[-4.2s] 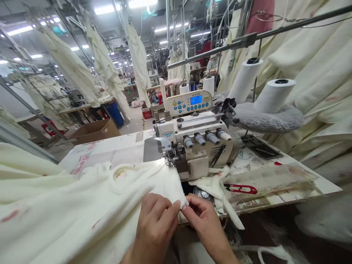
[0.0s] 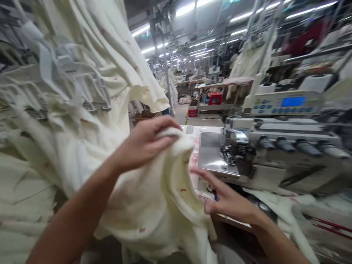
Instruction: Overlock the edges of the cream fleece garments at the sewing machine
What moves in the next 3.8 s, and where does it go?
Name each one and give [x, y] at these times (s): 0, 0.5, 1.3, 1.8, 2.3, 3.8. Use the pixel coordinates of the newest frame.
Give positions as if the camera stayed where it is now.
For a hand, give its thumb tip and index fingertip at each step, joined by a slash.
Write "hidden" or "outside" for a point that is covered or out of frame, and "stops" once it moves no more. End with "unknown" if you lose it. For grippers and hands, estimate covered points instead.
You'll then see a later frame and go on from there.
cream fleece garment: [140, 191] [167, 178] [165, 169] [166, 165] [167, 168] [166, 173]
left hand: [178, 142]/[183, 137] [169, 123]/[171, 120] [227, 160]/[227, 163] [224, 158]/[226, 161] [228, 158]/[227, 162] [234, 194]/[243, 187]
right hand: [199, 208]/[191, 176] [252, 182]/[242, 181] [245, 163]/[246, 170] [257, 170]/[257, 164] [243, 178]/[241, 190] [259, 196]/[249, 190]

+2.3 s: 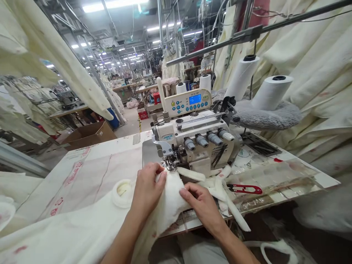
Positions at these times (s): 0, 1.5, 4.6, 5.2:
cream fleece garment: [91, 231] [85, 247] outside outside
left hand: [165, 172]/[165, 176] [177, 214]/[181, 204] outside outside
right hand: [181, 189]/[184, 201] [195, 205]/[186, 205] outside outside

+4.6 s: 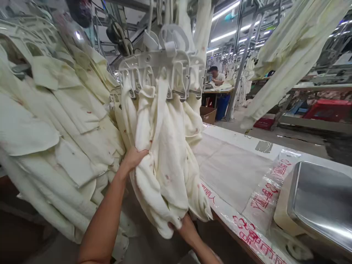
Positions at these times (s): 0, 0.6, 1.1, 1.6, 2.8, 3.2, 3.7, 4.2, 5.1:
cream fleece garment: [165, 161] [169, 170] [168, 184] [187, 179] [209, 182] [208, 184] [210, 184] [211, 188] [213, 185]
left hand: [147, 151]/[145, 149] [145, 184]/[136, 176] [192, 182]/[194, 187] [232, 129]/[237, 143] outside outside outside outside outside
right hand: [169, 220]/[171, 205] [207, 233]/[204, 223] outside/[188, 237] outside outside outside outside outside outside

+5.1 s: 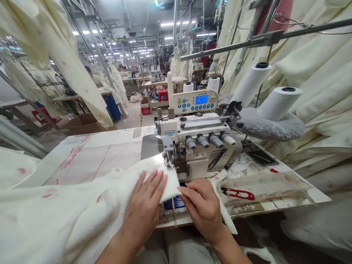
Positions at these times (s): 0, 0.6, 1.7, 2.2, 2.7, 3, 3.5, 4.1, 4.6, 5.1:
cream fleece garment: [88, 213] [84, 208] [33, 253] stops
cream fleece garment: hidden hidden hidden hidden outside outside hidden outside [67, 215] [71, 213]
left hand: [151, 199]/[167, 178] [155, 159]/[158, 150] unknown
right hand: [185, 193]/[179, 190] [177, 189]/[172, 186] unknown

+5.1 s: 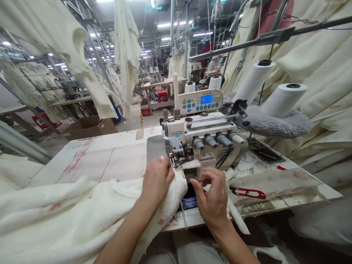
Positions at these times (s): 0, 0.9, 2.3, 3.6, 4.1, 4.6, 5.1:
cream fleece garment: [88, 220] [107, 212] [97, 221] outside hidden hidden hidden
left hand: [169, 166]/[170, 171] [168, 168]/[170, 165] [159, 199]/[175, 178] [193, 219]/[182, 204] unknown
right hand: [194, 176]/[197, 172] [187, 186]/[187, 190] [197, 192]/[189, 190] [204, 192]/[194, 185] unknown

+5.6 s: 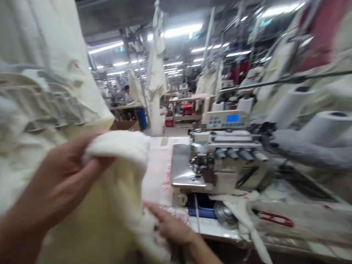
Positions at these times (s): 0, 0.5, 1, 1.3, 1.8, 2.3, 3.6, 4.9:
cream fleece garment: [105, 202] [153, 189] [122, 189] [128, 189] [136, 186] [138, 188] [142, 192] [125, 182]
right hand: [151, 236]/[145, 208] [224, 206]/[219, 208] [206, 180]/[203, 180] [207, 174]/[208, 181] [212, 175]/[209, 172] [202, 188]/[203, 200] [217, 210]/[209, 200] [205, 196]/[200, 190]

